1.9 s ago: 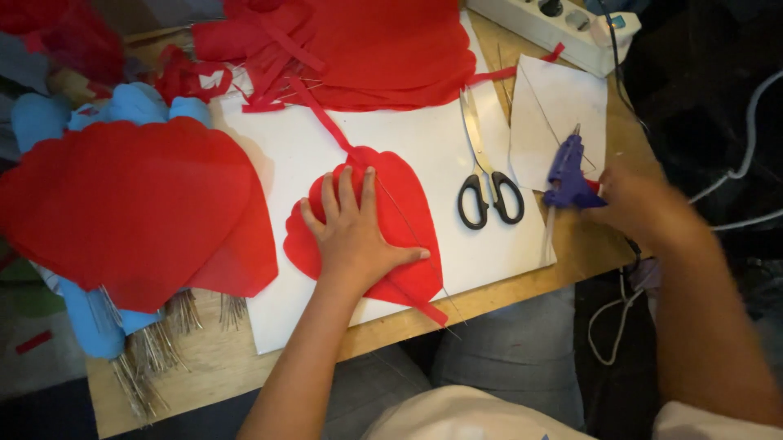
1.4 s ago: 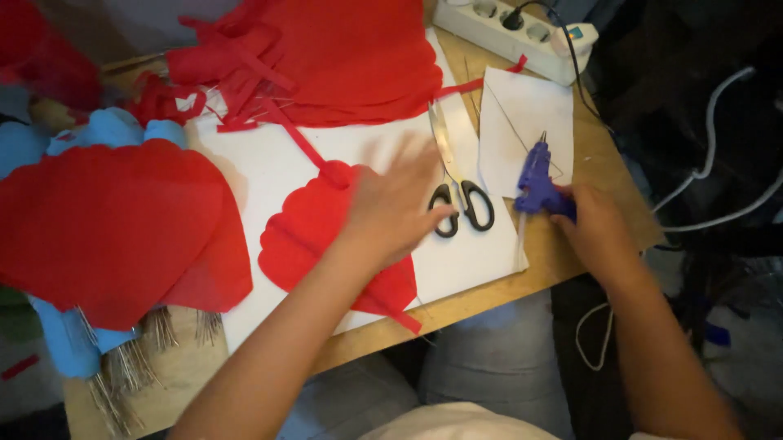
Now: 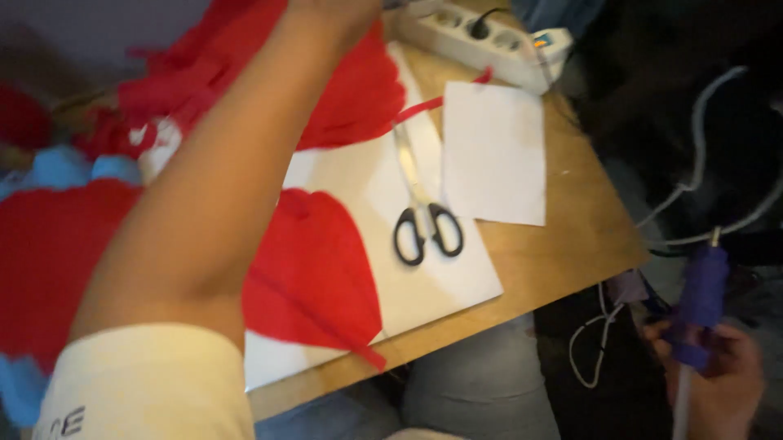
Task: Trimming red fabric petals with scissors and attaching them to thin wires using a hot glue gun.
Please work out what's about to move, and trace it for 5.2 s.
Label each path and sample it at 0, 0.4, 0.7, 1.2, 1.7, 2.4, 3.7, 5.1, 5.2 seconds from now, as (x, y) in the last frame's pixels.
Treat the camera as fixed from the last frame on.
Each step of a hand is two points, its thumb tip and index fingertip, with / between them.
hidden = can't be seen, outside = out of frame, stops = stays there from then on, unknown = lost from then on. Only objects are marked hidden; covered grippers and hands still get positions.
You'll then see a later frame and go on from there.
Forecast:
blue hot glue gun: (701, 303) (615, 288) (410, 248) (355, 240) (353, 240) (337, 232) (330, 244) (344, 263) (342, 265)
right hand: (659, 344)/(711, 330) (587, 327)/(573, 335) (418, 275)/(422, 292) (367, 261)/(372, 265) (370, 262)/(385, 271) (352, 249)/(361, 237) (355, 258)/(362, 239) (372, 279)/(386, 256) (371, 283)/(382, 261)

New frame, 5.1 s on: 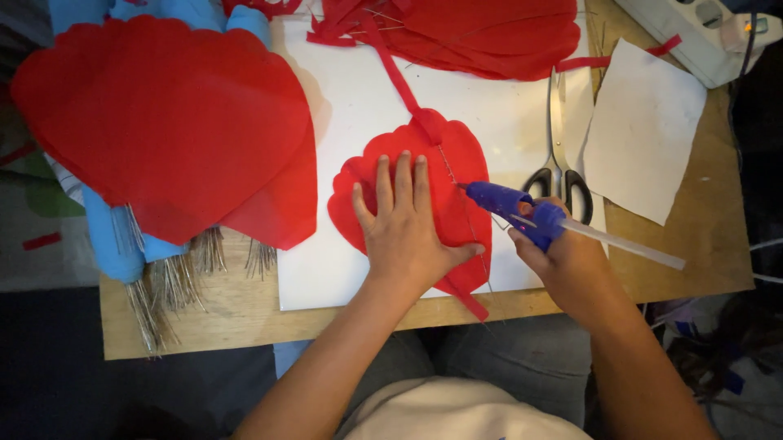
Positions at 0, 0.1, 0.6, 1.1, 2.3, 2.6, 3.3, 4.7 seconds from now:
blue hot glue gun: (520, 211) (522, 212) (548, 208) (604, 172) (608, 177) stops
narrow red fabric strip: (399, 82) (399, 82) (399, 82) (399, 82) (441, 109) (466, 200) (459, 205) (452, 192)
left hand: (482, 250)/(420, 158) (482, 250)/(420, 159) (482, 251)/(418, 159) (481, 250)/(415, 157) (474, 251)/(420, 162) (475, 249)/(424, 154) (477, 244)/(434, 151) (472, 250)/(420, 153)
right hand: (516, 236)/(529, 215) (516, 239)/(526, 220) (559, 238)/(570, 189) (594, 189)/(604, 144) (446, 148)/(451, 129) (471, 214)/(467, 206) (478, 228)/(477, 225) (478, 221)/(452, 174)

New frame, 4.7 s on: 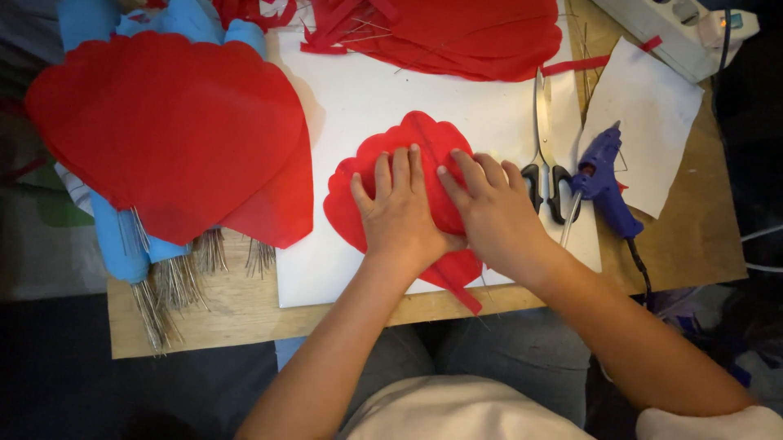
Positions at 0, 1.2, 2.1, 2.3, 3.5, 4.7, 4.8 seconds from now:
blue hot glue gun: (599, 172) (599, 172) (599, 172) (606, 179) (661, 221) (513, 211) (510, 214)
narrow red fabric strip: (445, 189) (462, 206) (455, 146) stops
left hand: (465, 244)/(412, 152) (470, 247)/(456, 183) (467, 238)/(443, 168) stops
right hand: (471, 217)/(444, 172) (485, 217)/(496, 215) (606, 221)/(641, 169) (620, 219)/(665, 167) (619, 248)/(663, 217) (501, 231)/(510, 230) (501, 233)/(508, 229)

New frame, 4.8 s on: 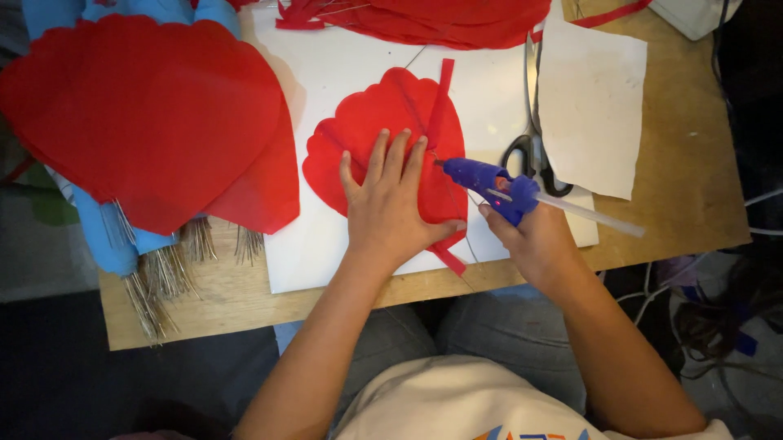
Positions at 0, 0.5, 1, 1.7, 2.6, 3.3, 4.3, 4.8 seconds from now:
blue hot glue gun: (497, 187) (505, 196) (509, 204) (508, 215) (618, 160) stops
narrow red fabric strip: (437, 117) (437, 117) (437, 117) (437, 117) (437, 117) (432, 177) (438, 180) (438, 179)
left hand: (466, 224)/(421, 140) (465, 224)/(421, 139) (467, 223)/(421, 140) (466, 224)/(422, 138) (464, 227)/(413, 129) (458, 228)/(422, 137) (446, 202)/(422, 140) (446, 206)/(422, 142)
right hand: (487, 206)/(495, 202) (495, 216)/(504, 210) (500, 227)/(516, 231) (502, 238)/(518, 239) (531, 99)/(523, 92) (463, 190)/(465, 189) (462, 229)/(466, 225) (468, 190)/(449, 178)

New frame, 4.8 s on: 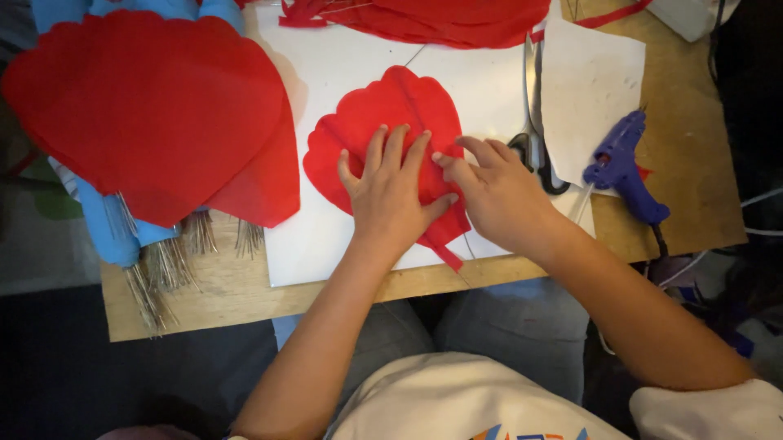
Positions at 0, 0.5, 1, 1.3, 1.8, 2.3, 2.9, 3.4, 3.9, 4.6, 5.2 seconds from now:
blue hot glue gun: (615, 159) (615, 159) (615, 159) (615, 159) (615, 159) (625, 144) (713, 131) (747, 142) (668, 219) (511, 221) (514, 226)
small white paper sheet: (591, 97) (591, 97) (591, 97) (591, 97) (591, 97) (591, 97) (647, 99) (672, 108) (655, 110) stops
narrow red fabric strip: (440, 175) (446, 184) (446, 175) (447, 175) (454, 178) (454, 185) (447, 174) stops
left hand: (449, 202)/(425, 139) (455, 201)/(442, 150) (441, 226)/(455, 198) (451, 231)/(457, 199) (468, 223)/(462, 203) (464, 187)/(466, 177) (455, 173)/(452, 160) (455, 173)/(453, 163) (449, 170)/(447, 159) (440, 173)/(444, 161) (440, 173)/(446, 163)
right hand: (470, 186)/(451, 174) (510, 226)/(504, 220) (477, 225)/(483, 224) (491, 225)/(491, 217) (634, 201)/(664, 181) (631, 182)/(657, 145) (672, 149)/(709, 142) (675, 174)/(771, 160) (640, 241)/(655, 187) (506, 244)/(513, 239) (510, 247)/(521, 249)

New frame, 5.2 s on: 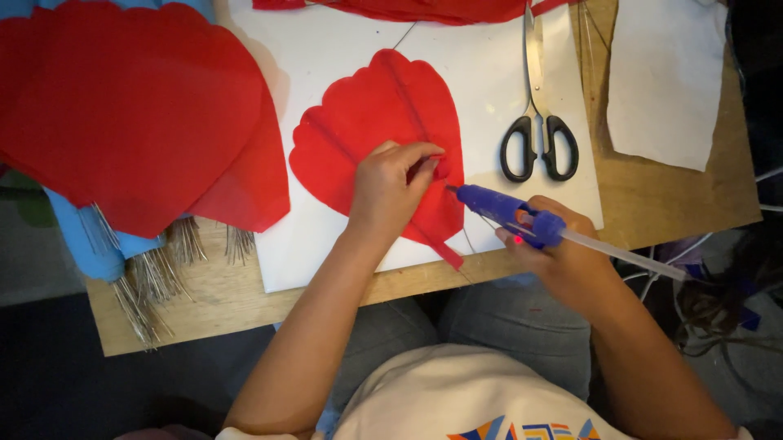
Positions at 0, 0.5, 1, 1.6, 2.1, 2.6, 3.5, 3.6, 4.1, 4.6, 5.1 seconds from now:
blue hot glue gun: (515, 216) (520, 224) (524, 229) (523, 240) (532, 240) (531, 245) (530, 255) (532, 253) (532, 251) (649, 124) (649, 124)
left hand: (433, 163)/(439, 152) (432, 164)/(438, 153) (433, 164)/(439, 153) (433, 166)/(439, 154) (436, 172)/(442, 157) (440, 169)/(442, 158) (439, 168)/(442, 157) (439, 168)/(441, 158) (440, 168)/(440, 158) (412, 181)/(437, 165) (416, 183)/(441, 171)
right hand: (511, 239)/(523, 241) (513, 250)/(529, 249) (519, 254)/(532, 258) (520, 260)/(536, 264) (521, 262)/(545, 269) (519, 263)/(553, 274) (527, 278)/(544, 278) (532, 278)/(544, 277) (535, 275)/(549, 239) (644, 164)/(685, 124) (469, 199)/(476, 188)

